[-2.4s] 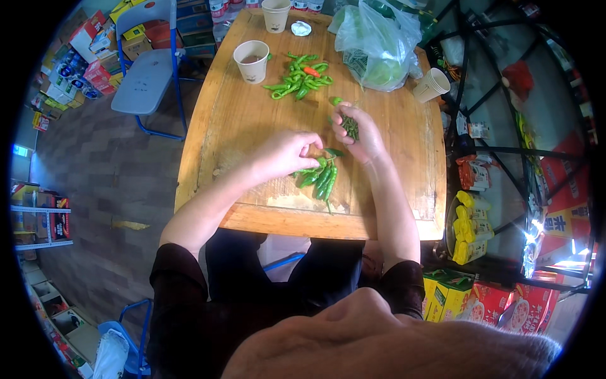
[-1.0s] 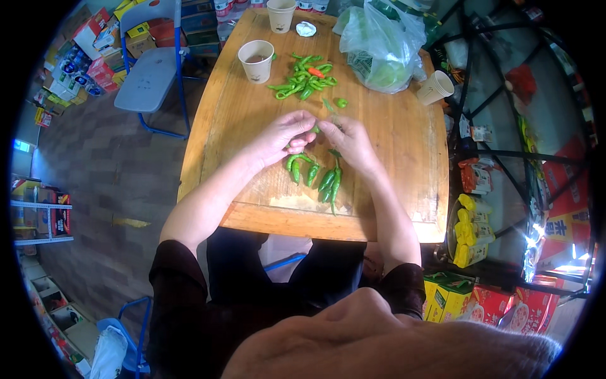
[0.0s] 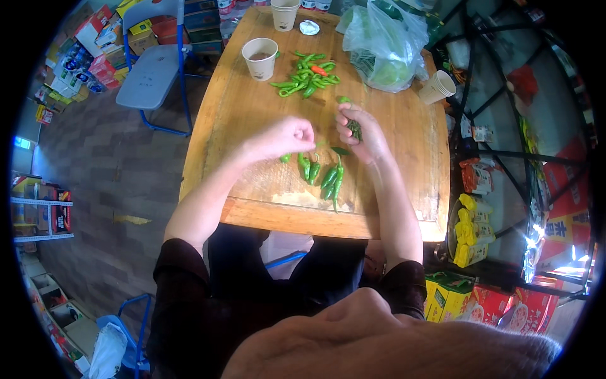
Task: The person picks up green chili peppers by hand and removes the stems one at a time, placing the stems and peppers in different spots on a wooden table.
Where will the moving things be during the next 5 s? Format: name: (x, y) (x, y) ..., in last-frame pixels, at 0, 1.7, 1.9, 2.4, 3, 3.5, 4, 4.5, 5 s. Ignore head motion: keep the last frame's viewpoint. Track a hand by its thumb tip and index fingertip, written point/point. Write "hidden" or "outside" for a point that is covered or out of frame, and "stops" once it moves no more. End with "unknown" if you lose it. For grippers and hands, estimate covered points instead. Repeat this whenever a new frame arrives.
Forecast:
bunch of green chili stems: (353, 128) hidden (360, 127) (349, 137) (357, 128) (337, 128) (361, 129) (353, 134) (342, 154)
long green chili pepper: (338, 180) (338, 180) (334, 151) (324, 130) (312, 120) (300, 111) hidden hidden hidden
short green chili pepper: (313, 171) (313, 171) (313, 171) (313, 171) (311, 169) (314, 121) (295, 130) (302, 129) hidden
short green chili pepper: (306, 168) (306, 168) (306, 168) (306, 168) (306, 168) (306, 168) (306, 168) (312, 129) (306, 108)
small light green chili pepper: (285, 157) (285, 107) (285, 107) (285, 107) (285, 107) (285, 107) (285, 107) (285, 107) hidden
left hand: (311, 147)/(307, 144) (321, 133)/(317, 133) (324, 138)/(318, 137) (325, 137)/(320, 135) (307, 171)/(315, 164) (311, 112)/(313, 117) (307, 147)/(298, 144) (309, 143)/(305, 135) (301, 107)/(297, 87)
right hand: (349, 110)/(342, 108) (335, 163)/(344, 160) (340, 134)/(343, 140) (343, 116)/(340, 125) (353, 111)/(347, 109) (319, 126)/(319, 133) (355, 112)/(349, 118) (345, 116)/(341, 119) (338, 163)/(334, 157)

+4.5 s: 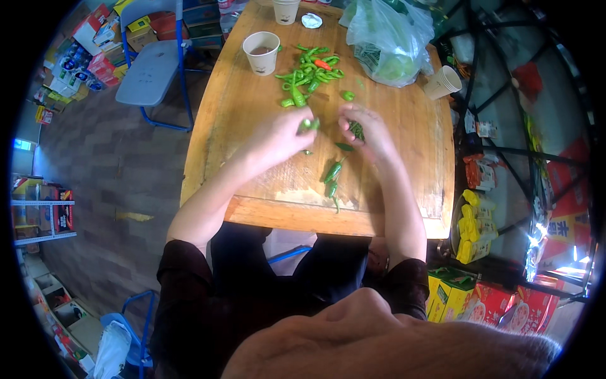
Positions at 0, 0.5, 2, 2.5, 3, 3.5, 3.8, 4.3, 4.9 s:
bunch of green chili stems: (356, 129) (346, 149) (379, 110) (376, 111) (378, 112) (377, 113) (375, 114) (364, 120) (349, 128)
plump dark green chili pepper: (332, 171) (332, 171) (332, 171) (332, 171) (332, 171) (332, 182) (333, 155) (337, 118) (314, 99)
slim green chili pepper: (332, 189) (332, 189) (332, 189) (332, 189) (332, 189) (330, 190) (325, 155) (324, 139) (323, 118)
short green chili pepper: (314, 125) (308, 103) hidden hidden hidden hidden hidden hidden hidden
left hand: (311, 139)/(307, 131) (303, 101)/(298, 81) (311, 82)/(313, 75) (315, 133)/(333, 127) (325, 168)/(322, 131) (324, 192)/(322, 171) (321, 161)/(315, 150) (326, 123)/(326, 112) (317, 106)/(322, 104)
right hand: (348, 111)/(344, 114) (341, 159)/(336, 153) (375, 92)/(374, 94) (369, 94)/(369, 93) (372, 94)/(369, 93) (374, 94)/(365, 96) (370, 96)/(362, 98) (341, 107)/(336, 116) (345, 103)/(339, 109)

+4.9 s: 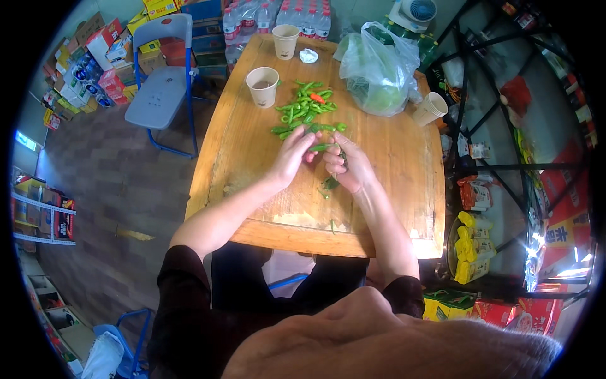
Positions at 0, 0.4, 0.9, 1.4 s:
bunch of green chili stems: (343, 157) (341, 157) (339, 162) (395, 137)
left hand: (314, 137)/(319, 135) (310, 135)/(312, 135) (315, 141)/(315, 139) (306, 115)/(307, 106)
right hand: (339, 134)/(334, 140) (337, 136)/(330, 143) (331, 141)/(333, 150) (404, 127)/(400, 129)

